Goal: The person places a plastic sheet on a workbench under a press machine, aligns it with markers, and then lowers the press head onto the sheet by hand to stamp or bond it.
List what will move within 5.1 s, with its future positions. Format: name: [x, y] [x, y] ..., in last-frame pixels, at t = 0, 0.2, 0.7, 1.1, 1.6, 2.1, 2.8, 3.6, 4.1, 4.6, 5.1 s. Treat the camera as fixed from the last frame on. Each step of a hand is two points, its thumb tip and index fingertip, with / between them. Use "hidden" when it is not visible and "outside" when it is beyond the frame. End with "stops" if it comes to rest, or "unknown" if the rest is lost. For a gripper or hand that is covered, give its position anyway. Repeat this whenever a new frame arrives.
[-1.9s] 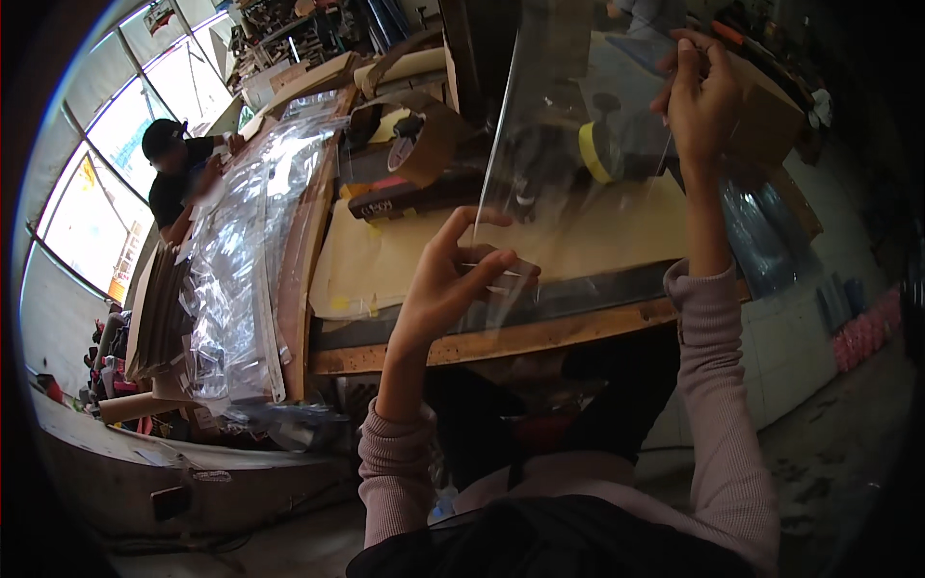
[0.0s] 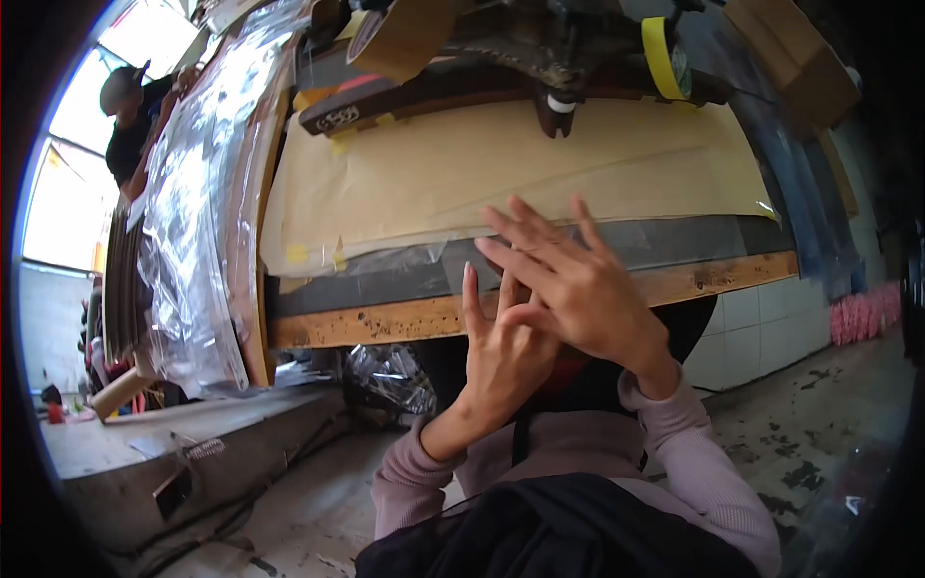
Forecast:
clear plastic sheet: [607, 238] [596, 237] [608, 239] [615, 247] [585, 247] [582, 248] [543, 205] [544, 205] [551, 185] [547, 188] [546, 178]
left hand: [558, 325]/[574, 275] [562, 325]/[557, 283] [556, 326]/[558, 290] [556, 319]/[588, 280] [471, 319]/[510, 293] [473, 316]/[486, 293] [394, 158]/[395, 162] [516, 269]/[522, 210] [504, 252]/[512, 194] [495, 257]/[510, 204] [452, 237]/[491, 191]
right hand: [543, 294]/[533, 231] [488, 306]/[484, 230] [457, 295]/[459, 215] [643, 217]/[637, 166] unknown

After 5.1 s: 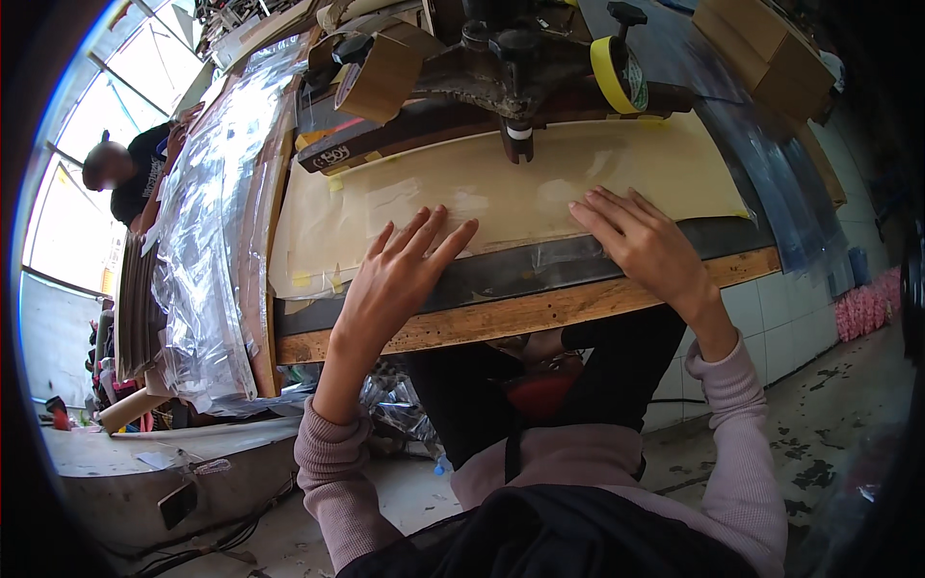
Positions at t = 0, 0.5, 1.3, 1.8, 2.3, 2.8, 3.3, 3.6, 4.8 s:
clear plastic sheet: [513, 202] [513, 196] [508, 189] [502, 186] stops
left hand: [433, 262]/[464, 219] [434, 250]/[464, 214] [424, 239]/[459, 200] [415, 228]/[451, 193] [415, 231]/[451, 197] [418, 229]/[455, 195] [426, 219]/[454, 180] [431, 216]/[457, 179] [418, 224]/[443, 182]
right hand: [602, 234]/[582, 206] [602, 220]/[596, 203] [598, 203]/[590, 190] [592, 193]/[578, 179] [608, 193]/[594, 170] [616, 178]/[601, 153] [607, 176]/[582, 154] [609, 179]/[587, 159] [611, 187]/[594, 165]

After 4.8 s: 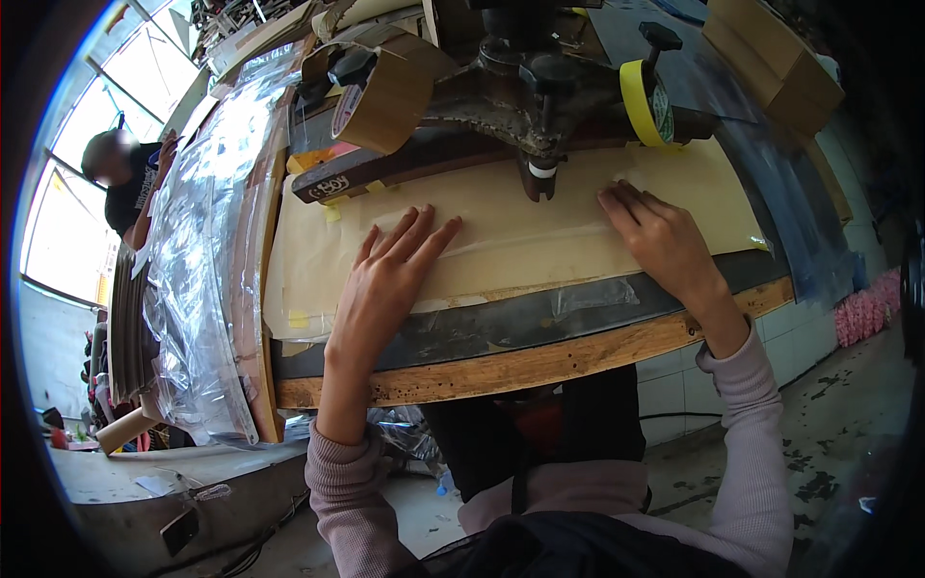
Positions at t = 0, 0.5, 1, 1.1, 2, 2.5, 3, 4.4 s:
clear plastic sheet: [517, 214] [510, 232] [511, 237] [509, 236] [505, 237] [507, 231] [510, 227] [512, 208]
left hand: [423, 260]/[450, 215] [459, 331]/[413, 250] [450, 345]/[404, 274] [445, 346]/[405, 275] [415, 348]/[388, 282] [398, 351]/[373, 286] [400, 324]/[375, 286] [453, 251]/[466, 204]
right hand: [627, 218]/[610, 194] [626, 276]/[625, 206] [639, 296]/[652, 217] [635, 293]/[651, 219] [543, 285]/[535, 252] [671, 262]/[651, 240] [649, 259]/[649, 241] [585, 220]/[572, 185]

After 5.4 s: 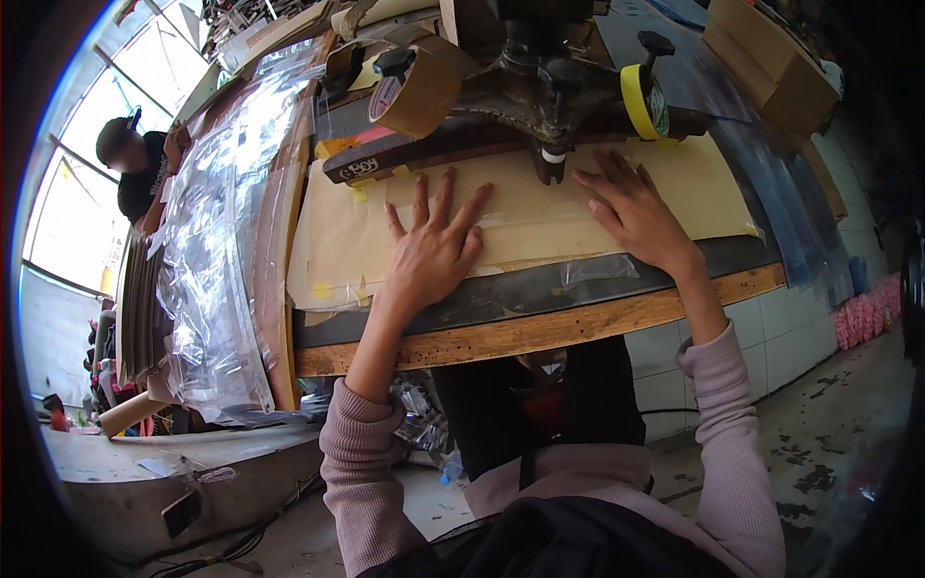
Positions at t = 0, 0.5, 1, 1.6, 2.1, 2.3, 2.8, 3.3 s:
clear plastic sheet: [526, 195] [524, 195] [499, 204] [461, 232] [467, 258] [472, 271] [465, 277] [475, 290]
left hand: [472, 233]/[484, 186] [471, 229]/[483, 185] [471, 333]/[434, 239] [468, 349]/[475, 284] [476, 359]/[485, 302] [479, 364]/[485, 304] unknown
right hand: [592, 207]/[582, 173] [593, 206]/[580, 173] [593, 233]/[600, 216] [478, 273]/[475, 230] [477, 269]/[472, 241] [482, 278]/[476, 250] [486, 288]/[483, 263] [487, 288]/[484, 261]

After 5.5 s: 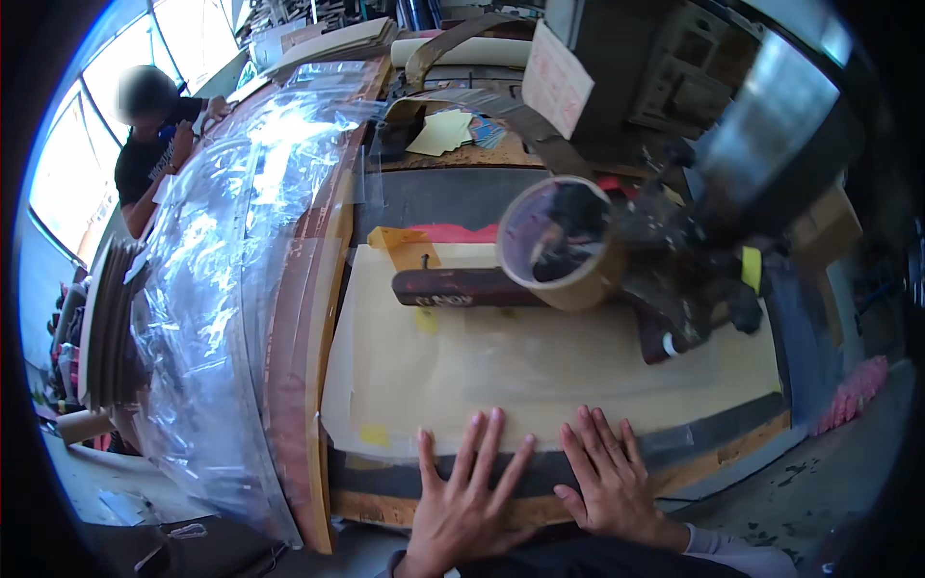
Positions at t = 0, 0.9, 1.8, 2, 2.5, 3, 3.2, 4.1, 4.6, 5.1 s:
clear plastic sheet: [556, 368] [603, 366] [605, 347] [607, 349] [617, 426] [637, 510] [620, 548] [602, 500] [595, 465] [588, 461]
left hand: [548, 518]/[528, 438] [458, 371]/[445, 336] [464, 380]/[461, 354] [466, 380]/[462, 360] [494, 467]/[475, 460] [526, 568]/[517, 572] outside [636, 484]/[654, 433] [630, 420]/[630, 365] [613, 402]/[620, 352]
right hand: [558, 487]/[565, 428] [705, 374]/[712, 346] [705, 375]/[704, 357] [705, 376]/[704, 357] [716, 403]/[720, 400] [703, 496]/[731, 451] [665, 528]/[682, 451] [687, 480]/[689, 447] [688, 444]/[684, 415] [684, 440]/[688, 404]

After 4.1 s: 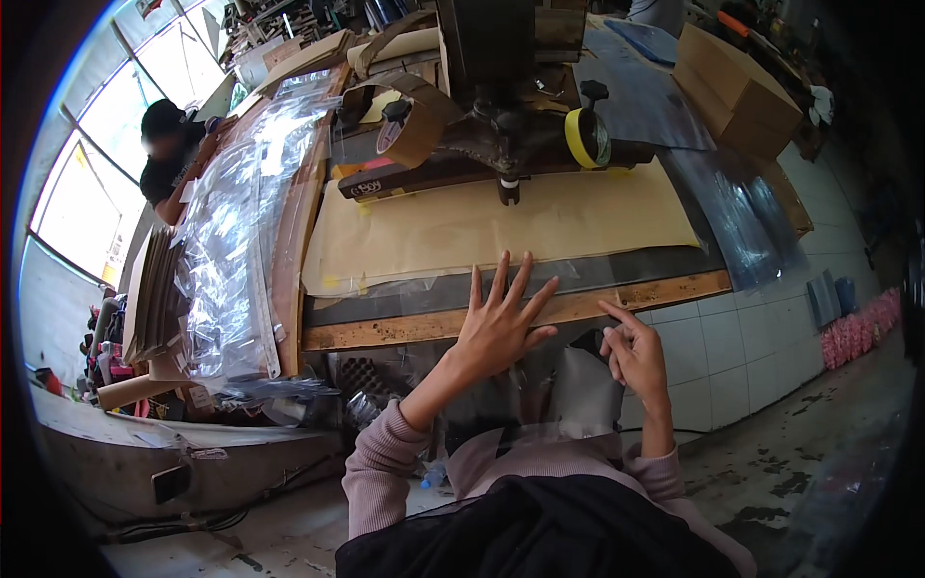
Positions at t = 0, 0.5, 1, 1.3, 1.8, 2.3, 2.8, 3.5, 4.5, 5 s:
clear plastic sheet: [520, 347] [509, 316] [502, 312] [509, 308] [519, 305] [520, 300] [523, 296] [517, 293] [520, 284] [522, 283]
left hand: [551, 332]/[551, 279] [529, 271]/[521, 228] [511, 258]/[509, 218] [515, 262]/[501, 214] [525, 259]/[509, 210] stops
right hand: [605, 329]/[602, 299] [596, 292]/[589, 270] [590, 289]/[592, 260] [592, 288]/[594, 259] [602, 284]/[603, 255] [604, 278]/[606, 256] [540, 238]/[558, 199] [536, 242]/[557, 196] [537, 225]/[573, 184] [524, 244]/[562, 190]

